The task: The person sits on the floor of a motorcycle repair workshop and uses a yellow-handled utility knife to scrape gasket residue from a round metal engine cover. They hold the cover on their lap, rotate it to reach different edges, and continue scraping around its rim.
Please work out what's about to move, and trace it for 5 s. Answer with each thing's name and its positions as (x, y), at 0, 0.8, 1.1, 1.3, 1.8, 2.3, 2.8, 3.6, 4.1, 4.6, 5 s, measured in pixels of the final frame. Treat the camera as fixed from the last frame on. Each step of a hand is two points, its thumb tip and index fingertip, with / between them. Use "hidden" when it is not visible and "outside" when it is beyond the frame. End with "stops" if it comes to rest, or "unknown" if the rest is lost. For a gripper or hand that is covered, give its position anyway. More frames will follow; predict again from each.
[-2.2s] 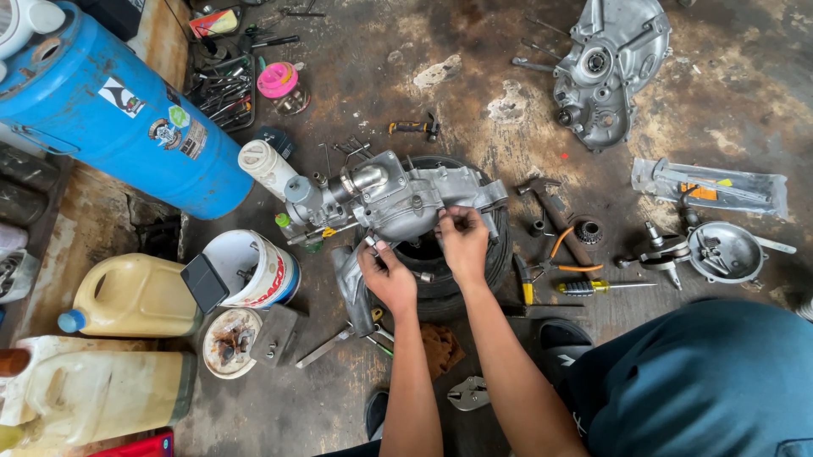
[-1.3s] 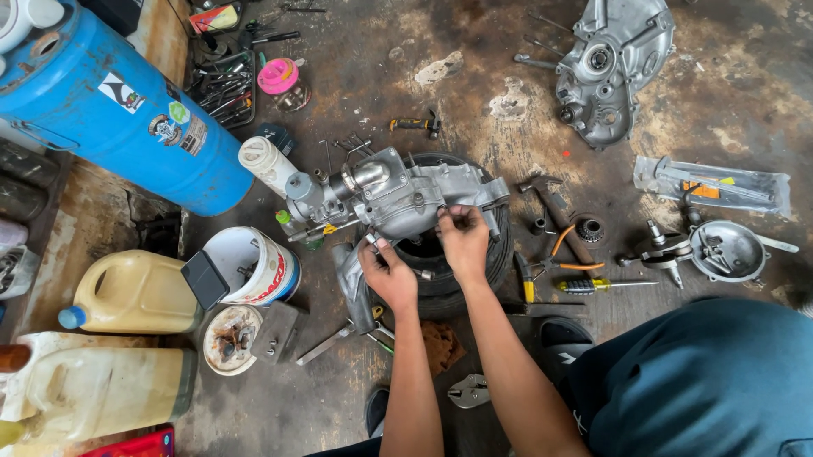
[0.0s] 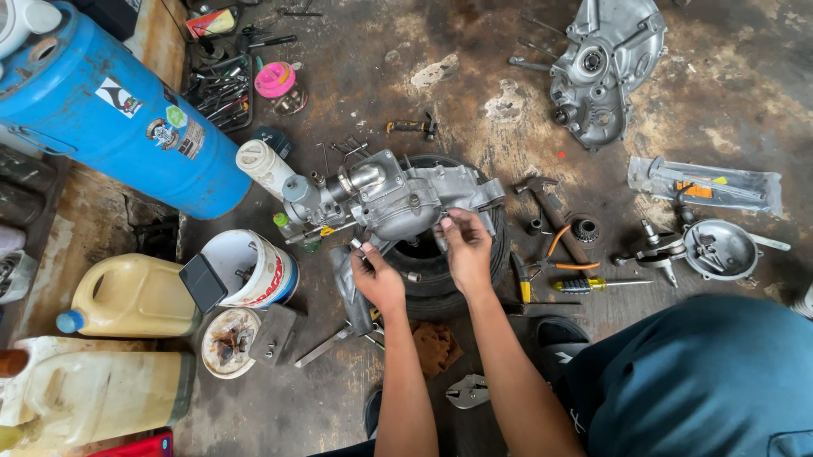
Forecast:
Y-shaped socket wrench: (380, 269) (356, 294) (267, 365) (267, 381) (285, 391) (317, 374) (338, 349) (348, 364) stops
small metal bolt: (445, 220) (408, 248) (318, 304) (302, 316) (283, 317) (279, 316) (285, 321) stops
left hand: (365, 243)/(377, 250) (349, 262)/(364, 280) (258, 352)/(271, 351) (260, 382)/(267, 373) (277, 400)/(282, 396) (314, 378)/(315, 382) (345, 350)/(349, 354) (373, 231)/(366, 239) (427, 190)/(367, 214) (425, 195)/(372, 218) (435, 209)/(370, 223)
right hand: (446, 221)/(449, 213) (417, 252)/(416, 240) (322, 298)/(321, 291) (299, 323)/(295, 313) (287, 318)/(284, 313) (290, 315)/(279, 309) (321, 276)/(311, 272) (414, 257)/(430, 233) (408, 246)/(423, 240) (409, 250)/(424, 247) (457, 275)/(467, 273)

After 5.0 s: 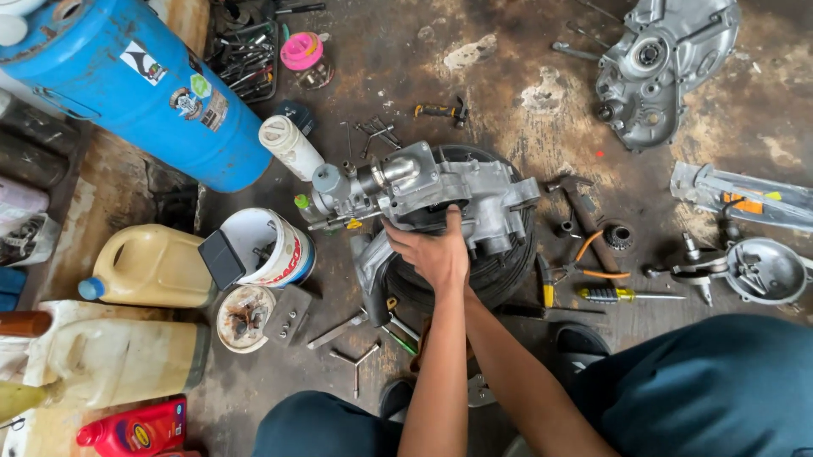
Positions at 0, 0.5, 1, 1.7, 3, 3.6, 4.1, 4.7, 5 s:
round metal engine cover: (427, 221) (436, 260) (387, 272) (393, 285) (399, 281) (403, 276) (400, 286) (408, 293) (441, 290)
left hand: (456, 212)/(386, 220) (479, 247)/(401, 241) (401, 249)/(349, 256) (383, 258)/(362, 242) (399, 261)/(376, 241) (381, 260)/(375, 254) (360, 272)/(382, 245) (363, 257)/(395, 222) (381, 236)/(417, 227)
right hand: (471, 278)/(481, 275) (428, 268)/(439, 268) (417, 288)/(429, 279) (455, 244)/(453, 203) (439, 241)/(444, 210) (463, 217)/(451, 238) (447, 234)/(447, 237) (389, 106)/(388, 102) (419, 198)/(400, 196)

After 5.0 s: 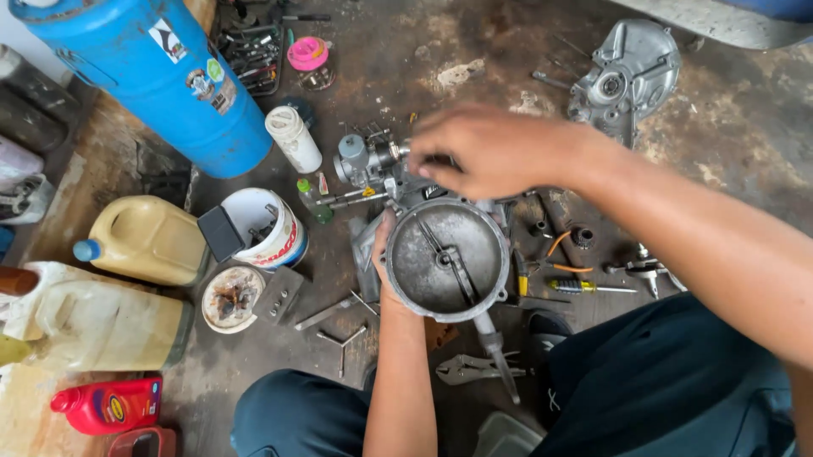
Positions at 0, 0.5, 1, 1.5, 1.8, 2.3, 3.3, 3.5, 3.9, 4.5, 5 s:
round metal engine cover: (446, 259) (457, 263) (461, 267) (469, 275) (464, 280) (442, 277) (469, 244) (471, 237) (440, 243) (419, 248) (416, 249)
yellow utility knife: (522, 274) (522, 274) (522, 274) (522, 274) (522, 274) (511, 277) (667, 152) (690, 179) (584, 263) (510, 282) (497, 290)
left hand: (381, 221)/(416, 215) (392, 217)/(435, 220) (404, 225)/(443, 228) (414, 226)/(453, 228) (426, 233)/(470, 222) (394, 247)/(429, 229) (430, 261)/(488, 186) (437, 270)/(496, 176) (399, 287)/(478, 188) (373, 286)/(457, 194) (374, 292)/(450, 192)
right hand: (432, 172)/(414, 171) (451, 225)/(440, 193) (473, 178)/(464, 180) (456, 221)/(449, 223) (525, 203)/(518, 196) (509, 297)/(518, 282) (634, 180)/(639, 146) (644, 200)/(658, 168) (533, 270)/(550, 245) (468, 278)/(478, 254) (458, 285)/(469, 259)

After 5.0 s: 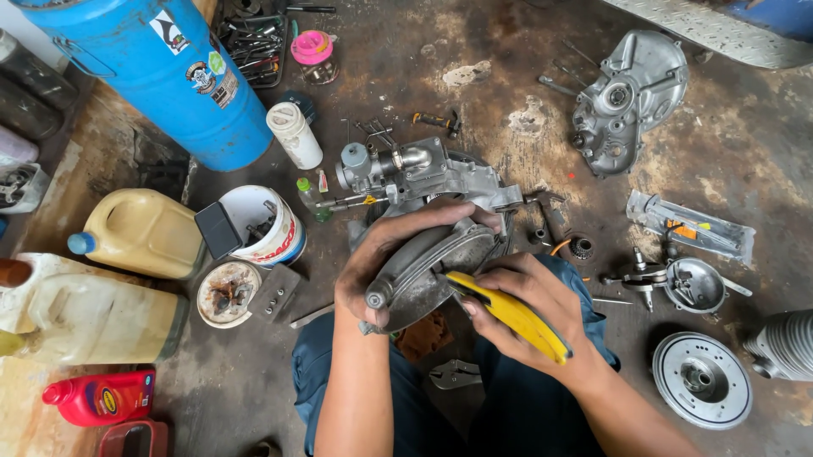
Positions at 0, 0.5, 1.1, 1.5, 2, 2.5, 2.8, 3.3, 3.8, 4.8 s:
round metal engine cover: (429, 273) (430, 273) (431, 269) (432, 269) (429, 269) (427, 267) (426, 268) (428, 261) (414, 260) (411, 241)
yellow utility knife: (511, 315) (509, 317) (502, 313) (512, 299) (523, 290) (521, 298) (542, 306) (431, 337) (504, 278) (499, 243)
left hand: (382, 319)/(468, 212) (387, 314)/(470, 212) (394, 307)/(467, 207) (394, 309)/(470, 208) (390, 306)/(466, 205) (387, 306)/(462, 208) (384, 304)/(459, 204) (403, 300)/(458, 203) (383, 289)/(446, 193) (349, 201)/(421, 168)
right hand: (467, 305)/(481, 279) (464, 300)/(484, 279) (462, 294)/(477, 278) (472, 288)/(489, 273) (478, 287)/(490, 270) (476, 291)/(491, 276) (497, 303)/(492, 280) (441, 330)/(427, 280) (471, 299)/(449, 288) (460, 243)/(472, 251)

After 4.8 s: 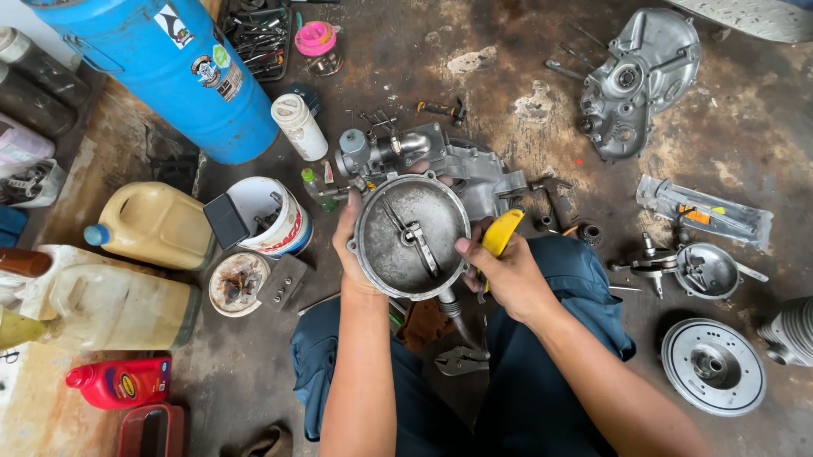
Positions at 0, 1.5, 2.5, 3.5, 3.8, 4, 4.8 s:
round metal engine cover: (410, 236) (439, 253) (451, 258) (451, 257) (452, 257) (453, 256) (438, 259)
yellow utility knife: (498, 237) (555, 281) (557, 329) (557, 330) (560, 335) (574, 328) (559, 346)
left hand: (348, 197)/(420, 163) (398, 277)/(424, 248) (441, 280)/(415, 252) (440, 275)/(419, 250) (443, 279)/(414, 246) (443, 279)/(411, 244) (432, 289)/(405, 264)
right hand: (460, 238)/(472, 245) (519, 275)/(517, 259) (500, 310)/(507, 302) (499, 308)/(505, 301) (500, 309)/(509, 303) (516, 301)/(527, 298) (509, 325)/(526, 307)

